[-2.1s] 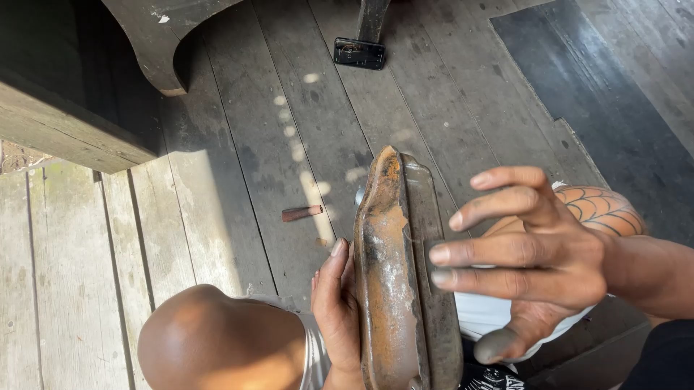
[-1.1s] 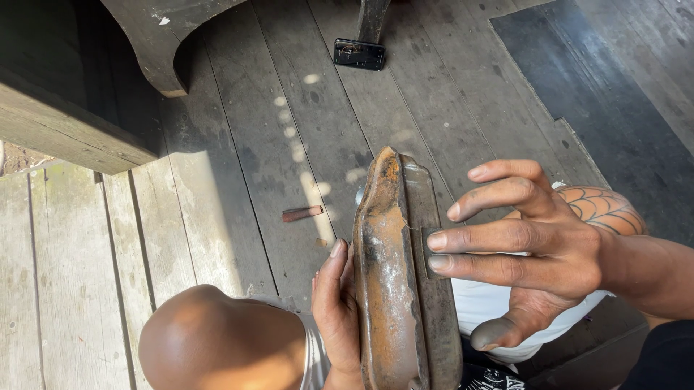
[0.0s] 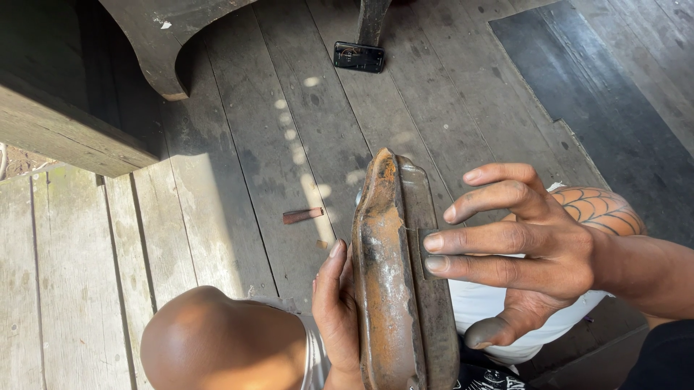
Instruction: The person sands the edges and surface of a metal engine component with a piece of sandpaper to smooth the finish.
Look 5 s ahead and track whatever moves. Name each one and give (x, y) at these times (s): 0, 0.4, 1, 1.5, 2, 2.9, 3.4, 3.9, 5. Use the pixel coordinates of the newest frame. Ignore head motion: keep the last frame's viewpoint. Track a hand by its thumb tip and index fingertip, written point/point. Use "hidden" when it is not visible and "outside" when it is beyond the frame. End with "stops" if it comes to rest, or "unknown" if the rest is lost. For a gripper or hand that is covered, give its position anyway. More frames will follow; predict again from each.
left hand: (332, 254)/(362, 253) (329, 260)/(345, 254) (332, 253)/(357, 249) (331, 254)/(355, 245) (330, 255)/(354, 244) (331, 254)/(354, 254) (329, 261)/(344, 252) (328, 258)/(344, 256) (332, 253)/(359, 249)

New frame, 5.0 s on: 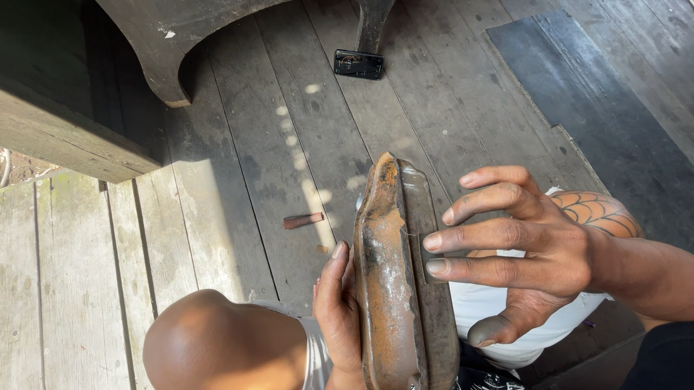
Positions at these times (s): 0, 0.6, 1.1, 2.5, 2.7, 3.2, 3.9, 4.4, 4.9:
left hand: (333, 256)/(360, 252) (331, 265)/(345, 253) (331, 264)/(345, 255) (331, 261)/(349, 252) (333, 264)/(349, 250) (351, 272)/(348, 253) (338, 268)/(348, 253) (331, 263)/(352, 261) (334, 268)/(347, 257)
right hand: (477, 341)/(440, 273) (473, 338)/(440, 274) (474, 338)/(440, 271) (469, 337)/(439, 272) (470, 337)/(441, 270) (473, 334)/(437, 267) (470, 334)/(439, 267) (467, 333)/(436, 266) (461, 334)/(437, 269)

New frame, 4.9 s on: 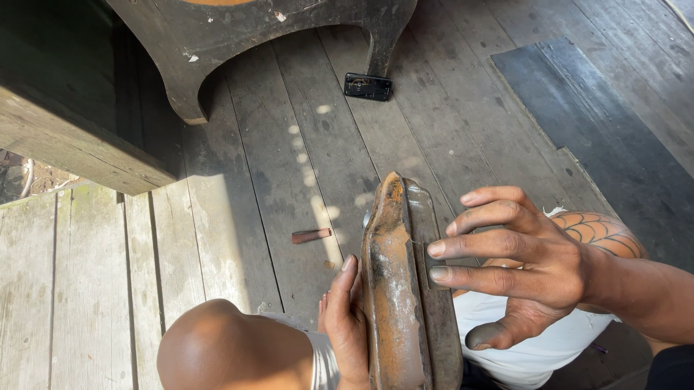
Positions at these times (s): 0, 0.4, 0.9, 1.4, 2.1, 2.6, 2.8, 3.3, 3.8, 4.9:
small piece of sandpaper: (433, 263) (432, 264) (431, 272) (432, 280) (433, 298) (431, 286) stops
right hand: (467, 343)/(444, 279) (466, 341)/(443, 278) (472, 352)/(440, 284) (477, 363)/(441, 292) (477, 385)/(442, 309) (478, 370)/(443, 299) (478, 368)/(442, 299) stops

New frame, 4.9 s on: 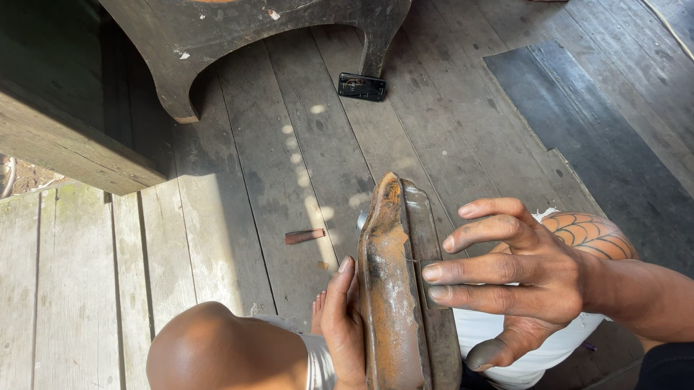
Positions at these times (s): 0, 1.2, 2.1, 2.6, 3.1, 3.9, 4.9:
small piece of sandpaper: (429, 284) (430, 285) (446, 333) (434, 288) (431, 263) (429, 259) (424, 267)
left hand: (341, 277)/(355, 270) (338, 275)/(355, 275) (361, 285)/(351, 271) (341, 277)/(357, 283) (346, 279)/(360, 281) stops
right hand: (472, 365)/(442, 297) (472, 368)/(441, 296) (499, 388)/(459, 350) (486, 382)/(441, 300) (474, 351)/(438, 272) (474, 348)/(432, 268) (472, 356)/(434, 277)

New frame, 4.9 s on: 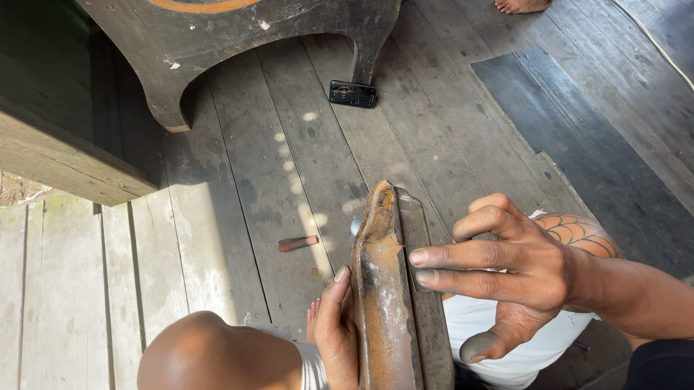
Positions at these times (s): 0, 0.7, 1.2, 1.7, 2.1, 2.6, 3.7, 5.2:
left hand: (343, 287)/(350, 282) (335, 285)/(350, 285) (338, 284)/(355, 289) (358, 294)/(344, 275) (340, 286)/(355, 289) stops

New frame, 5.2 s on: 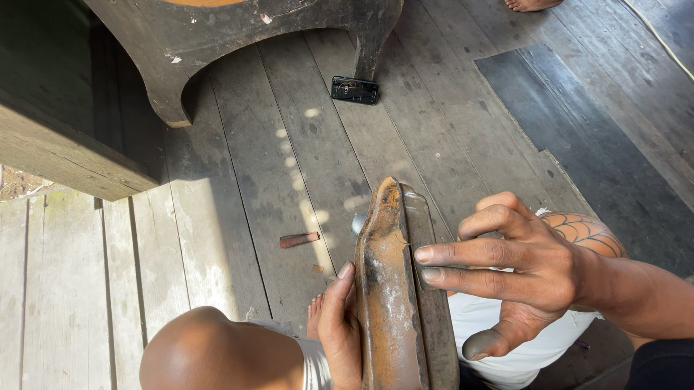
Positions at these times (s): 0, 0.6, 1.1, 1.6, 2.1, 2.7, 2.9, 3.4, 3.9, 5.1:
small piece of sandpaper: (424, 266) (424, 266) (424, 264) (423, 265) (424, 266) (424, 266) (424, 262) (425, 269) (431, 295) (427, 283)
right hand: (468, 351)/(433, 277) (466, 353)/(433, 277) (464, 350)/(433, 275) (464, 352)/(432, 275) (467, 355)/(431, 274) (472, 354)/(433, 278) (468, 354)/(433, 272) (476, 361)/(432, 276) (482, 379)/(438, 303) (480, 372)/(434, 292)

